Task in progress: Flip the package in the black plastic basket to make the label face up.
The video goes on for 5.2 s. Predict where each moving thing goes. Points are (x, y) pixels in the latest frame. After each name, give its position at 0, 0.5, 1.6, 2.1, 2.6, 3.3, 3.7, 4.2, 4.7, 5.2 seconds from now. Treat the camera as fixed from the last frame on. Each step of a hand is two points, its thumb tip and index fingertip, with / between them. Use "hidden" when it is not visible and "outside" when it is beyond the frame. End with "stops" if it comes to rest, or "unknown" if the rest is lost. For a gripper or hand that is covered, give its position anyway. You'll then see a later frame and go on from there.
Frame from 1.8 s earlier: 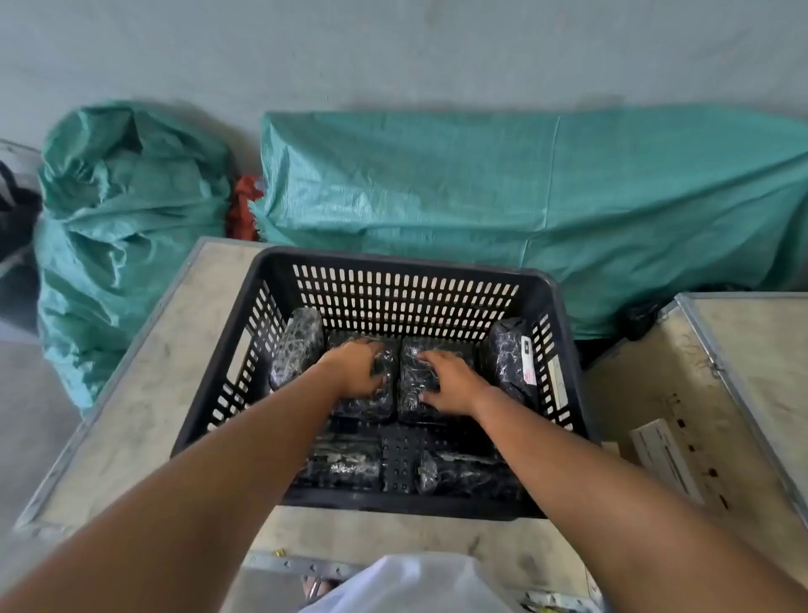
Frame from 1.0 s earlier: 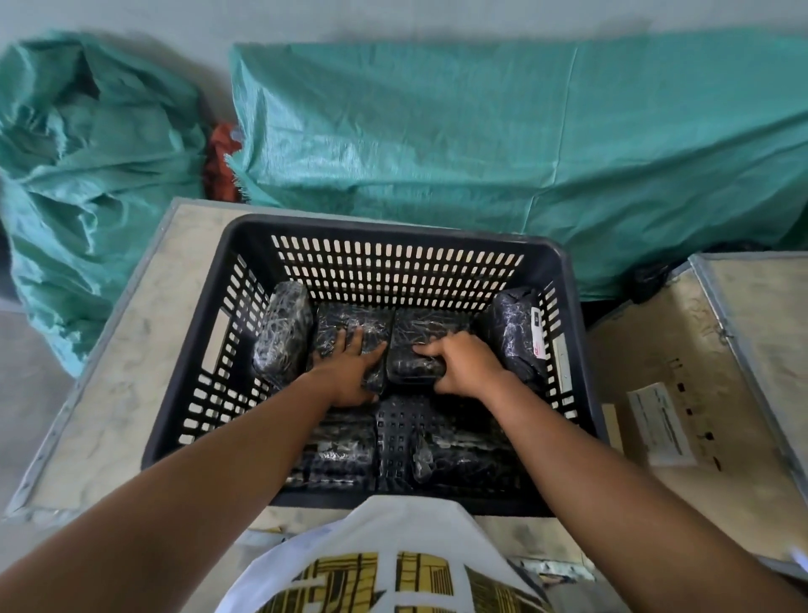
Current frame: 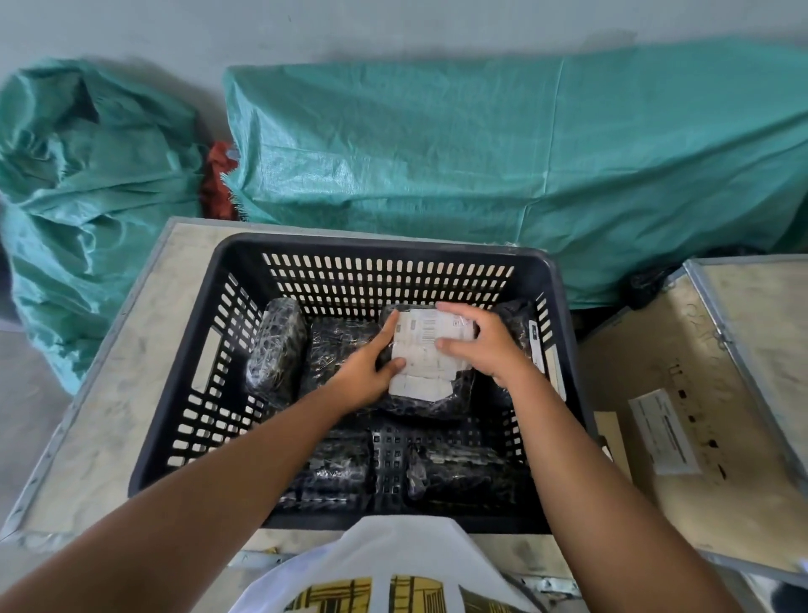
black wrapped package with creased white label: (427, 361) (433, 360) (440, 393) (440, 393) (440, 393) (440, 393) (440, 393) (440, 393) (440, 393) hidden
black package with long red-printed label: (516, 339) (516, 339) (499, 351) (489, 352) (510, 363) (462, 329) (452, 335) (437, 346) (438, 348) (445, 356)
left hand: (403, 360)/(397, 309) (410, 377)/(402, 316) (402, 400)/(397, 346) (409, 397)/(404, 345) (467, 405)/(461, 322) (442, 352)/(461, 310) (412, 322)/(424, 284) (431, 364)/(417, 313) (433, 373)/(415, 322) (450, 374)/(453, 333)
right hand: (435, 342)/(434, 305) (446, 377)/(446, 310) (476, 354)/(494, 308) (476, 378)/(493, 323) (504, 372)/(522, 323) (516, 308)/(527, 267) (466, 364)/(488, 292) (452, 374)/(468, 319) (449, 379)/(468, 324) (483, 401)/(488, 347)

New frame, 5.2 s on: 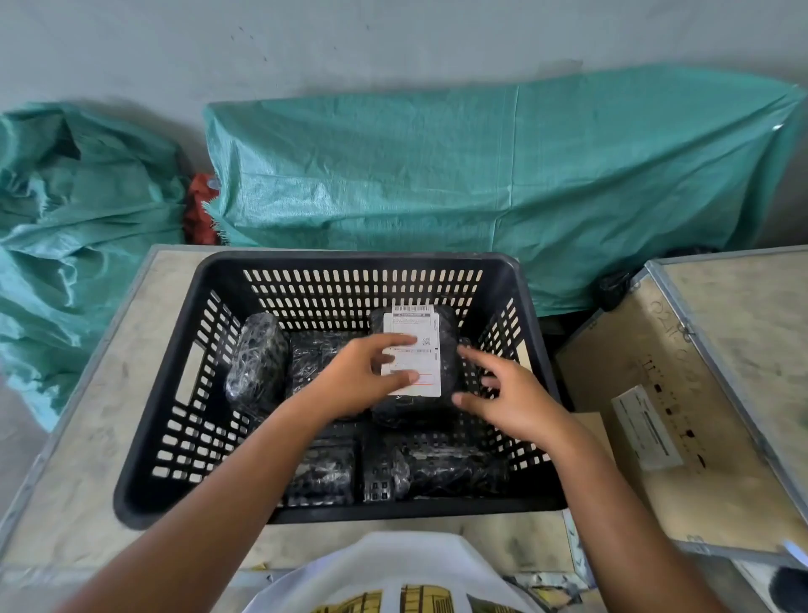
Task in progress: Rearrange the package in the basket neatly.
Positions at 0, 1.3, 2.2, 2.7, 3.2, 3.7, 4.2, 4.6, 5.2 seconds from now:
black package with long red-printed label: (413, 359) hidden (414, 417) stops
black plastic-wrapped package with wide white label: (444, 470) (426, 423) (407, 342) (418, 356) (418, 351) (423, 351) (413, 353) stops
left hand: (418, 375)/(418, 337) (383, 386)/(395, 347) (389, 372)/(374, 309) (398, 378)/(388, 318) (397, 370)/(389, 319) (392, 358)/(388, 322) (239, 332)/(235, 287) (205, 350)/(215, 306) (192, 359)/(201, 313)
right hand: (452, 398)/(453, 348) (471, 436)/(465, 398) (430, 347)/(430, 297) (434, 364)/(442, 312) (437, 358)/(440, 312) (445, 362)/(452, 326) (345, 353)/(346, 314) (302, 413)/(301, 360) (343, 408)/(290, 378)

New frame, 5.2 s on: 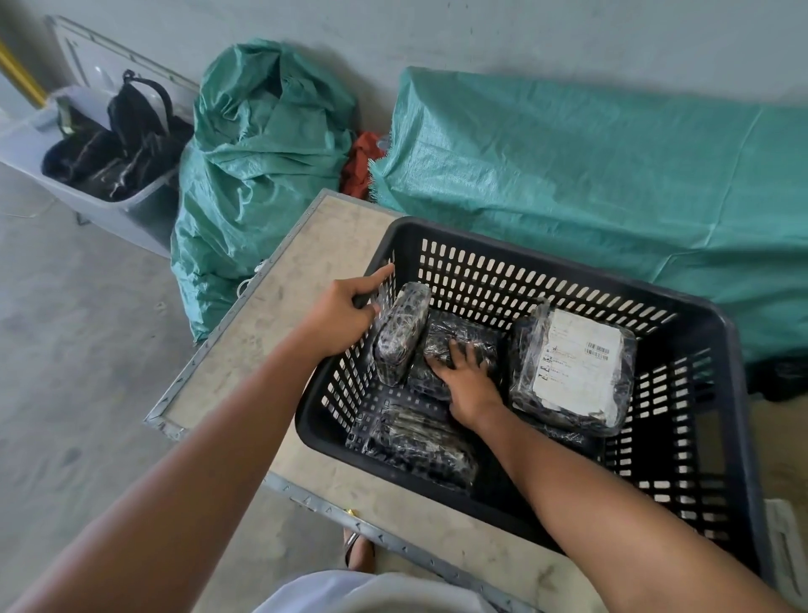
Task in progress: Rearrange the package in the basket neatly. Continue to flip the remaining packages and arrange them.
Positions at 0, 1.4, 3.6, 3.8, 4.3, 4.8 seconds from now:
flat black wrapped package with white label: (454, 358) (587, 337) (469, 354) (472, 362) (467, 391) (467, 391)
left hand: (372, 305)/(392, 266) (508, 322)/(536, 294) (436, 362)/(442, 326) (464, 349)/(457, 310) (400, 312)/(405, 276) (373, 326)/(380, 288)
right hand: (470, 397)/(429, 349) (641, 285)/(622, 247) (474, 380)/(492, 345) (475, 379)/(487, 345) (444, 337)/(449, 308) (389, 362)/(409, 315)

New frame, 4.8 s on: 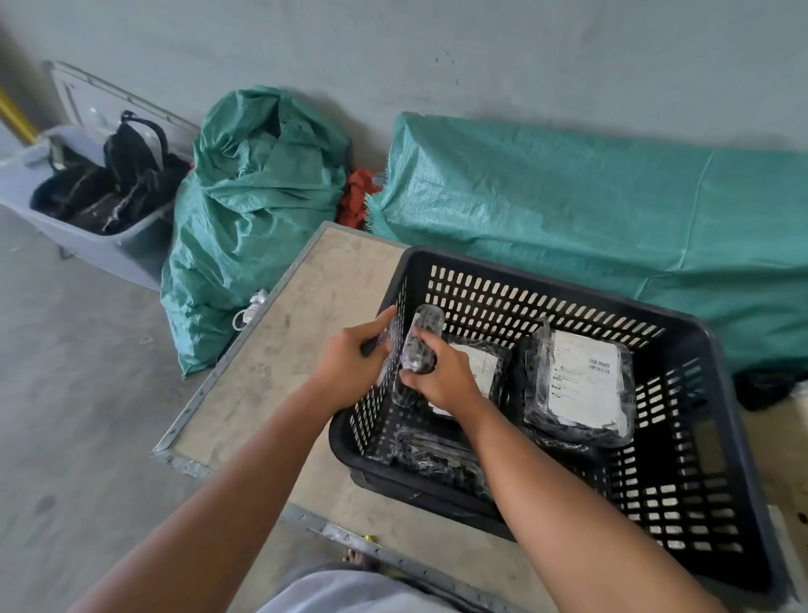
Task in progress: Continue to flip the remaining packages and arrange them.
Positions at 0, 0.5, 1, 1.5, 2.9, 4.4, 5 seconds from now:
bubble-wrapped dark package with white label: (419, 350) (434, 354) (482, 377) (546, 376) (494, 360) (564, 409) (564, 409)
shiny wrapped dark package with barcode label: (436, 458) (436, 458) (436, 458) (436, 458) (436, 458) (451, 438) (492, 398)
left hand: (386, 342)/(392, 307) (387, 337)/(399, 302) (407, 319)/(411, 292) (454, 335)/(468, 309) (446, 372)/(455, 331) (420, 428)/(449, 402) (462, 379)/(469, 345)
right hand: (398, 378)/(414, 334) (423, 367)/(436, 340) (480, 337)/(468, 312) (558, 318)/(552, 277) (474, 390)/(503, 341) (476, 471)/(460, 435) (542, 389)/(534, 373)

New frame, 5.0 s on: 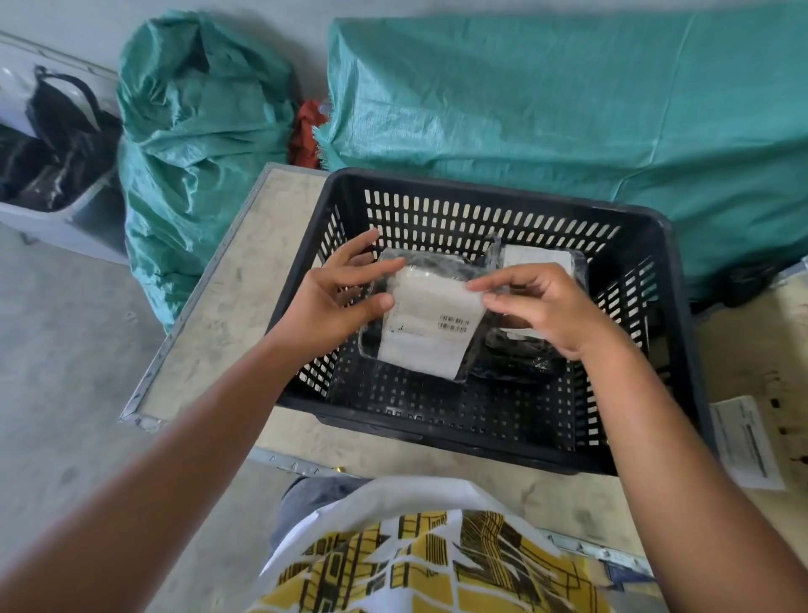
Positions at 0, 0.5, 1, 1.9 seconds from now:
shiny wrapped dark package with barcode label: (427, 316) (438, 240) (433, 263) (430, 279)
left hand: (392, 300)/(400, 263) (397, 253)/(401, 202) (404, 263)/(418, 225) (409, 285)/(403, 245)
right hand: (479, 299)/(468, 283) (486, 257)/(496, 200) (430, 299)/(471, 233) (430, 303)/(465, 255)

